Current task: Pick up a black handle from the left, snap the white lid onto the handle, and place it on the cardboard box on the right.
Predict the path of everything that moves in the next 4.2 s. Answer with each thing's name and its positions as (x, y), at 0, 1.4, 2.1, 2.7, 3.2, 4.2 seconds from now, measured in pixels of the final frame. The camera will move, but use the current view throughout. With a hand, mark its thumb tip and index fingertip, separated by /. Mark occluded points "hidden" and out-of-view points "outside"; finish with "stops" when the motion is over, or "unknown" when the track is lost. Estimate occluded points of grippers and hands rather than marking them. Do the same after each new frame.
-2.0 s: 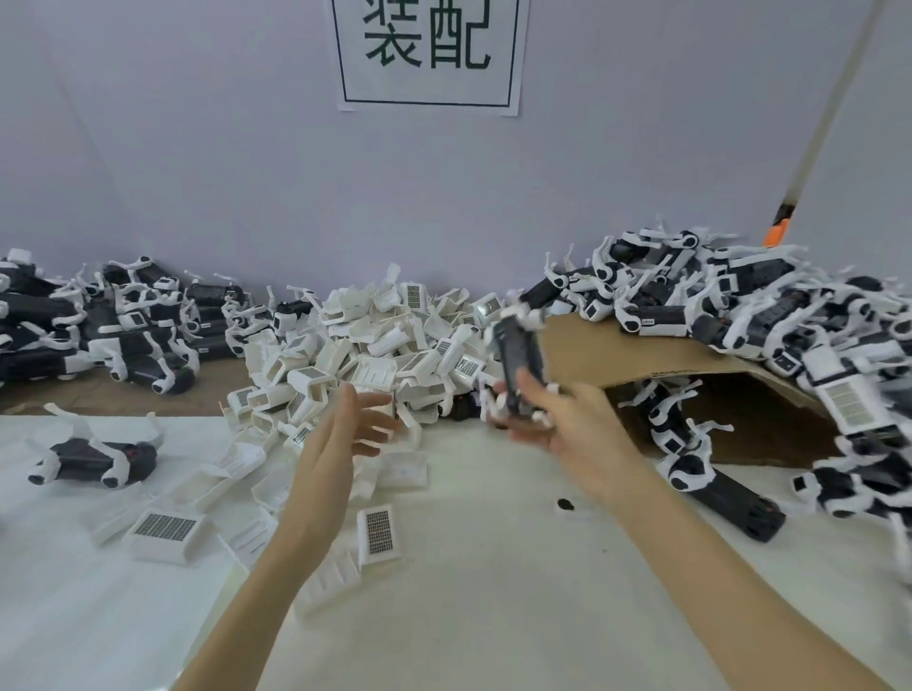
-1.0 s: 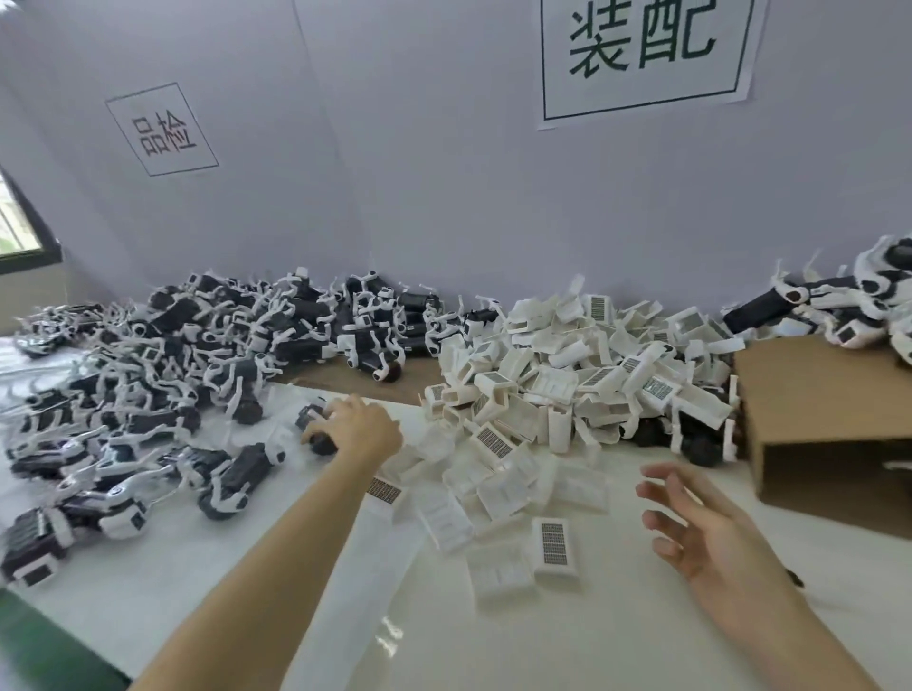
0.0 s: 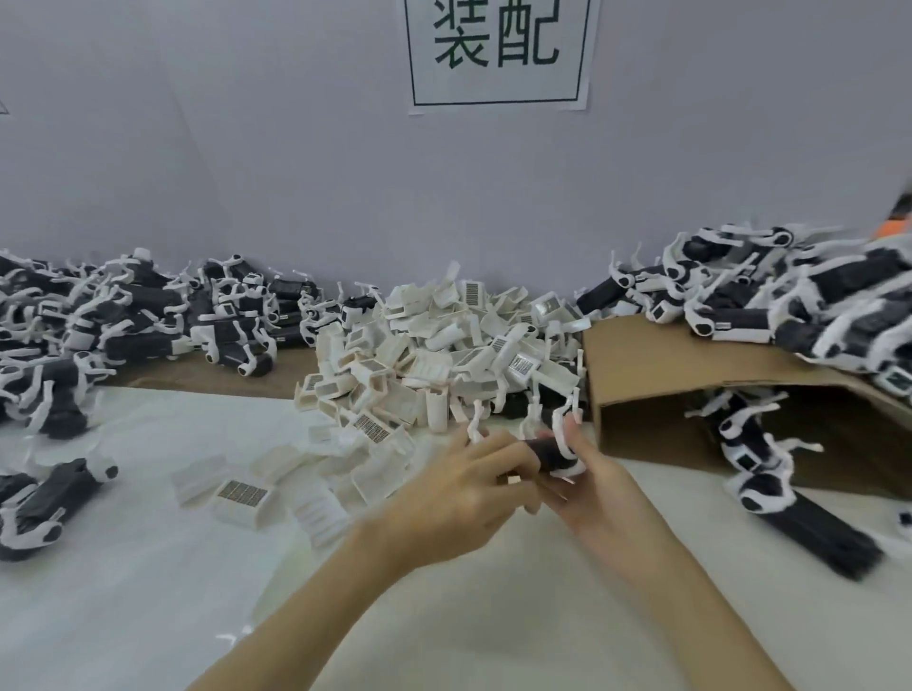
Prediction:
black handle with white legs: (530, 453) (509, 440) (496, 433) (512, 454) (488, 473) (489, 449)
left hand: (509, 481)/(523, 499) (456, 444)/(474, 405) (466, 424)/(478, 401) (523, 499)/(527, 428) (507, 490)/(502, 420) (471, 481)/(474, 404)
right hand: (565, 411)/(525, 437) (548, 426)/(519, 438) (521, 440)/(532, 401) (525, 430)/(490, 462) (491, 494)/(472, 461) (517, 487)/(526, 408)

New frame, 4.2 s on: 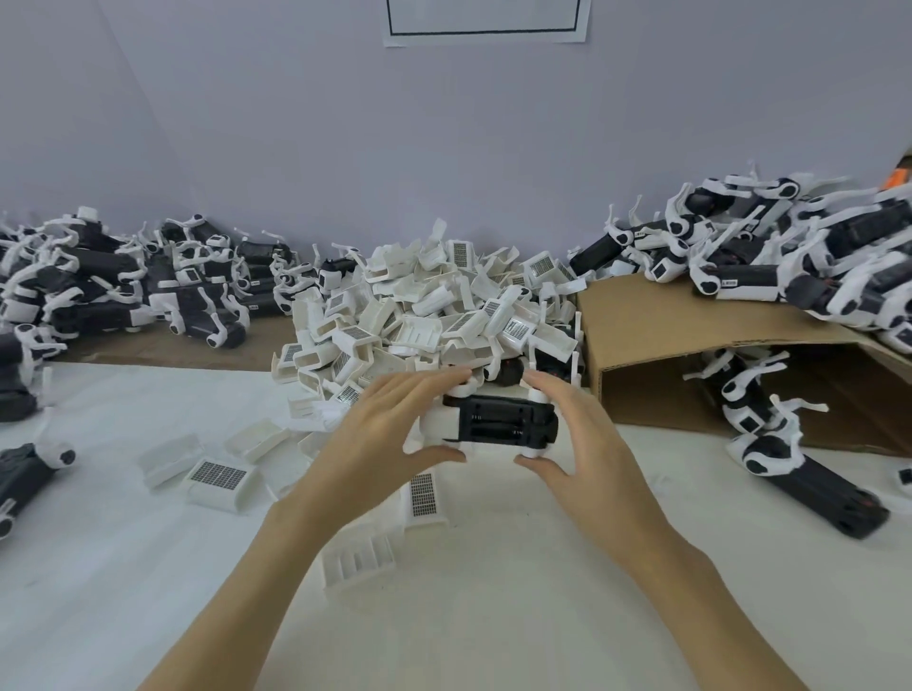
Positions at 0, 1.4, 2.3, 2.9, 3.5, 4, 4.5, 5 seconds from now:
black handle with white legs: (493, 422) (511, 443) (388, 366) (397, 370) (446, 394) (466, 411) (487, 429) (488, 445)
white lid with grid panel: (423, 496) (423, 496) (423, 496) (511, 421) (527, 406) (545, 407) (567, 402) (504, 434)
left hand: (469, 455)/(471, 372) (507, 446)/(511, 407) (332, 341)/(377, 365) (344, 343)/(373, 359) (408, 361)/(409, 385) (432, 371)/(436, 395) (457, 384)/(461, 408) (473, 400)/(461, 431)
right hand: (517, 458)/(527, 375) (506, 467)/(505, 411) (451, 506)/(429, 459) (535, 416)/(511, 392) (548, 398)/(539, 375) (560, 385)/(527, 419) (569, 380)/(542, 393) (491, 445)/(496, 402)

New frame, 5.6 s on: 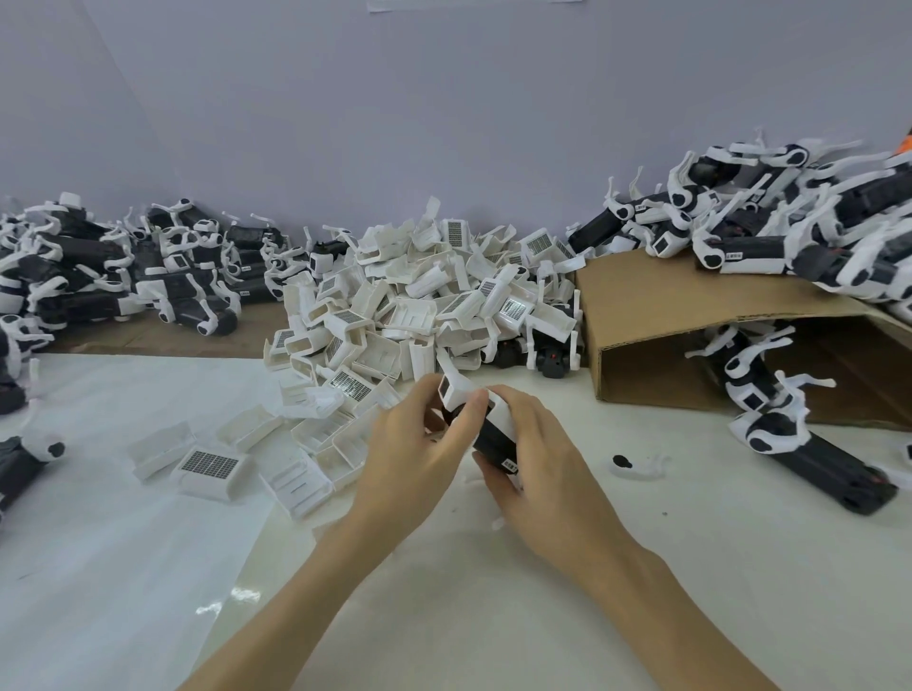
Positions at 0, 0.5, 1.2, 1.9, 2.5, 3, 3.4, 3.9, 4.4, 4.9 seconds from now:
black handle with white legs: (484, 432) (490, 432) (497, 428) (492, 423) (491, 427) (493, 401) (484, 416) (490, 428) (482, 431) (478, 430)
white lid with grid panel: (497, 417) (500, 418) (508, 413) (500, 409) (508, 413) (498, 413) (496, 427) (503, 441) (499, 439) (488, 439)
left hand: (481, 391)/(450, 423) (467, 391)/(456, 417) (495, 439)/(509, 391) (493, 431)/(492, 392) (482, 435)/(506, 409) (485, 431)/(473, 361) (479, 431)/(460, 398) (497, 449)/(483, 410) (495, 435)/(476, 404) (474, 422)/(471, 407)
right hand: (478, 453)/(487, 390) (480, 454)/(485, 392) (489, 444)/(500, 373) (487, 441)/(506, 394) (512, 431)/(497, 400) (496, 444)/(511, 373) (491, 437)/(500, 407) (479, 462)/(492, 417) (478, 455)/(481, 433) (465, 472)/(481, 411)

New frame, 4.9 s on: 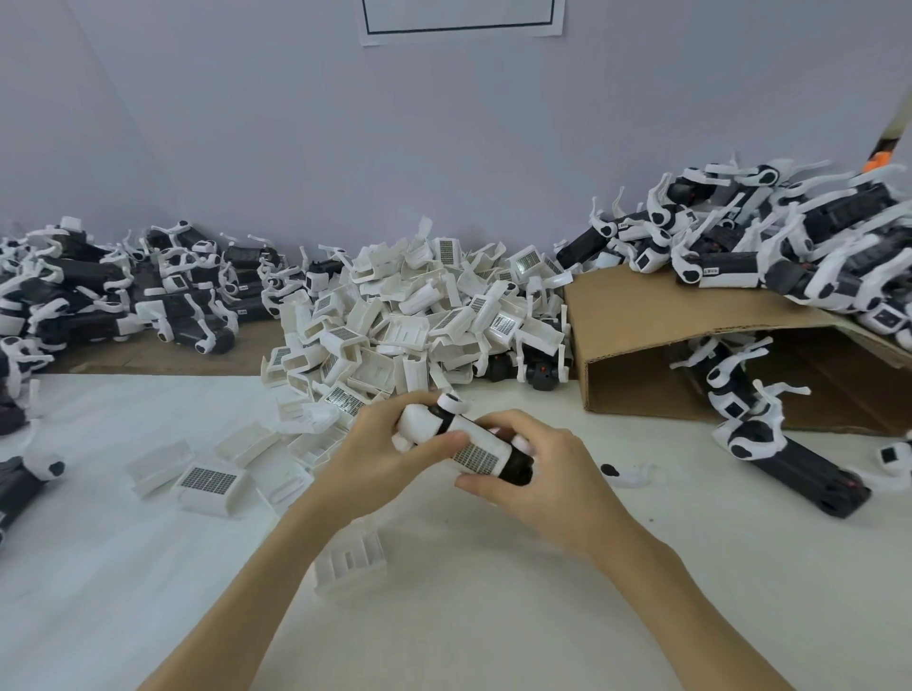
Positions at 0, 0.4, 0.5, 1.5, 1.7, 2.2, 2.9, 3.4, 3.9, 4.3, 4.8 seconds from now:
black handle with white legs: (469, 442) (464, 419) (470, 427) (488, 411) (691, 177) hidden hidden hidden hidden hidden hidden
white lid with grid panel: (479, 450) (468, 404) (479, 417) hidden hidden hidden hidden hidden hidden hidden hidden
black handle with white legs: hidden hidden hidden hidden hidden hidden (192, 309) (203, 311) (242, 361) (275, 390) (366, 319)
black handle with white legs: hidden hidden hidden hidden hidden hidden hidden hidden hidden (235, 405) (312, 367)
left hand: (465, 433)/(462, 419) (429, 388)/(446, 393) (451, 405)/(461, 403) (381, 364)/(439, 377) (367, 359)/(429, 392) (382, 358)/(395, 372) (248, 325)/(196, 273) (225, 325)/(221, 316) (271, 381)/(260, 371) (289, 355)/(288, 364) (357, 356)/(363, 354)
right hand: (456, 482)/(472, 424) (477, 446)/(494, 404) (474, 455)/(488, 414) (510, 399)/(498, 414) (708, 225)/(612, 249) (521, 391)/(473, 396) (485, 351)/(442, 352) (487, 354)/(451, 353) (481, 360)/(447, 363) (500, 379)/(471, 379) (543, 395)/(516, 392)

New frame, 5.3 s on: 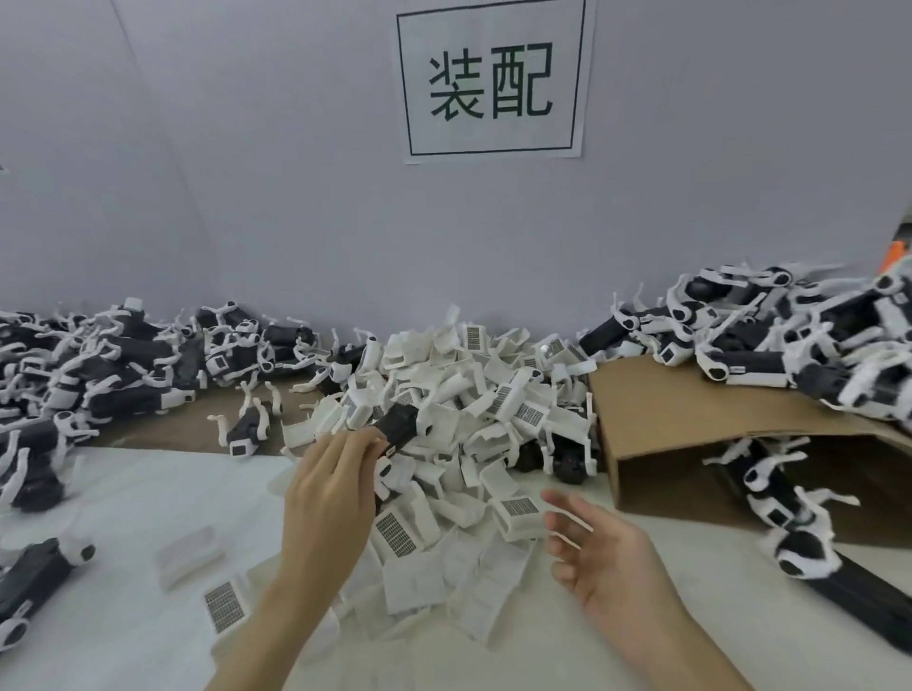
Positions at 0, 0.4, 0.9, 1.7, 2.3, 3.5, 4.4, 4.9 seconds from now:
black handle with white legs: (389, 432) (475, 470) (506, 506) (514, 489) (530, 504) (529, 506) (517, 499) (512, 502)
left hand: (372, 443)/(373, 441) (459, 484)/(462, 480) (438, 469)/(459, 478) (469, 488)/(467, 461) (467, 498)/(486, 467) (554, 588)/(530, 484) (521, 514)/(507, 458) (527, 538)/(496, 466)
right hand: (559, 506)/(531, 502) (528, 505)/(536, 454) (548, 496)/(532, 478) (547, 495)/(532, 476) (576, 475)/(556, 481) (502, 536)/(506, 519) (559, 492)/(516, 494) (549, 499)/(541, 454)

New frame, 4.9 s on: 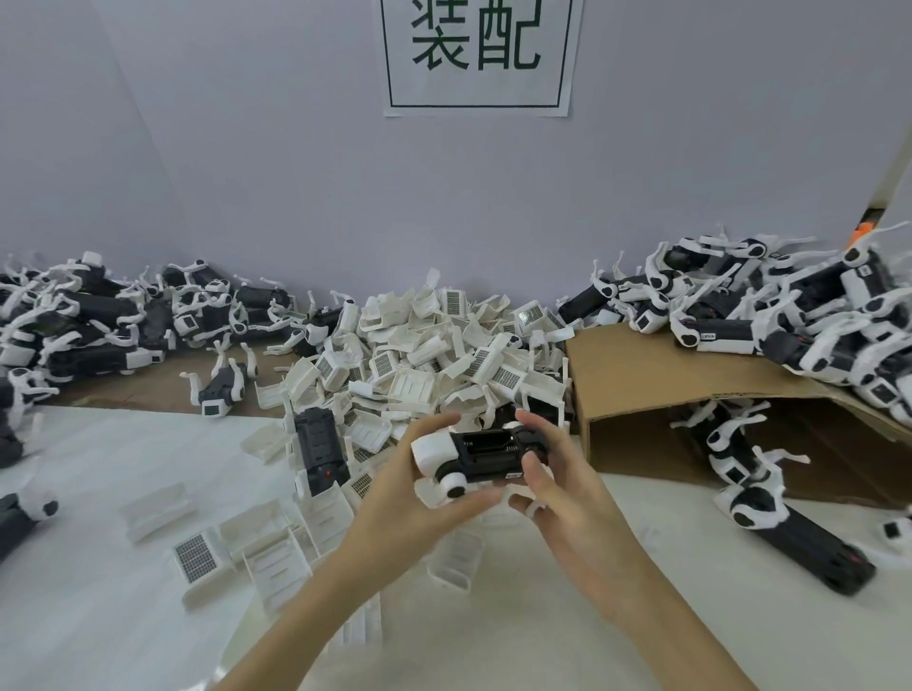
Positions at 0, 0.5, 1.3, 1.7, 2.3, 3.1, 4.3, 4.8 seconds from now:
black handle with white legs: (484, 456) (483, 474) (497, 478) (493, 473) (398, 461) (398, 455) (454, 509) (462, 512)
white lid with grid panel: (456, 557) (456, 557) (456, 557) (456, 557) (456, 557) (508, 466) (529, 446) (482, 495)
left hand: (498, 490)/(470, 423) (481, 510)/(470, 444) (481, 451)/(483, 454) (445, 425)/(468, 415) (371, 404)/(374, 420) (359, 399)/(374, 420) (404, 420)/(444, 447) (421, 427)/(459, 433)
right hand: (521, 455)/(515, 413) (492, 494)/(511, 421) (475, 507)/(475, 463) (502, 496)/(488, 433) (505, 470)/(498, 429) (498, 483)/(512, 452) (531, 436)/(510, 459) (456, 498)/(463, 460)

